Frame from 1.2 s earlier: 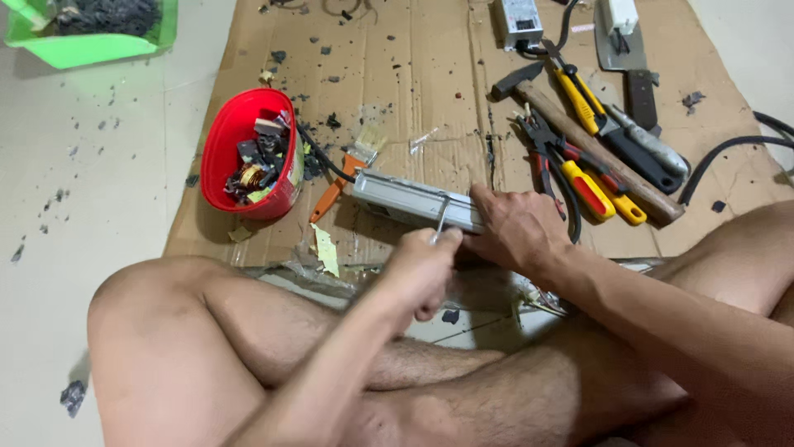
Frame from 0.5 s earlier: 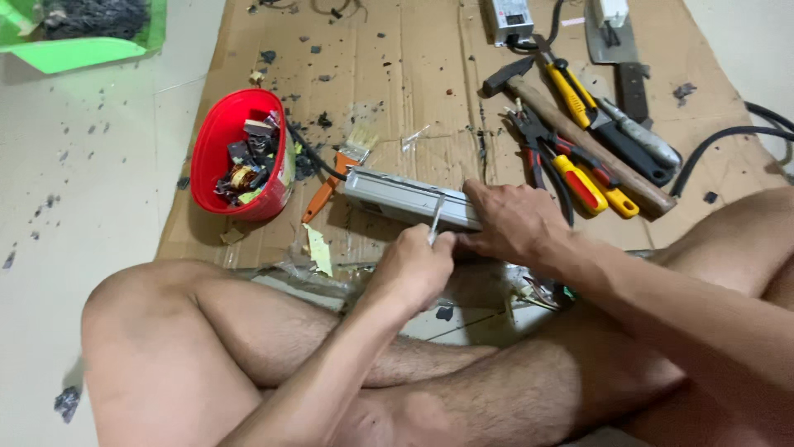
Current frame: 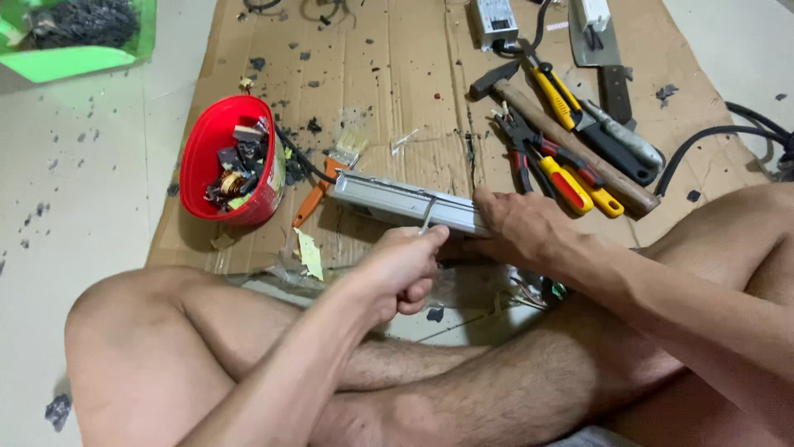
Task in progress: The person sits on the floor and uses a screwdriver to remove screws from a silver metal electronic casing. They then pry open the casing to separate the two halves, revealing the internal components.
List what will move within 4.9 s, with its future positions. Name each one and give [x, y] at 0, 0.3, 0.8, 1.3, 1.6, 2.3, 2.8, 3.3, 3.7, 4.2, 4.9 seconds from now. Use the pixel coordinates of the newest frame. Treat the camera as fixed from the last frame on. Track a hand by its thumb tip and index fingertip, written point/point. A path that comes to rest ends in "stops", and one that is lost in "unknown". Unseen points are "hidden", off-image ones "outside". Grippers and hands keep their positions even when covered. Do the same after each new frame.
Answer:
metal screwdriver: [423, 228] [418, 228] [425, 228] [430, 230] [425, 229] [442, 251] [425, 240] [427, 230] [430, 226] [432, 230] [435, 233]
left hand: [434, 232]/[437, 258] [439, 263]/[422, 265] [431, 260]/[419, 266] [449, 260]/[430, 268] [440, 237]/[433, 267] [454, 265]/[449, 288] [436, 261]/[426, 268] [440, 249]/[428, 274] [453, 243]/[431, 271] [448, 258]/[431, 280] [459, 267]/[439, 289]

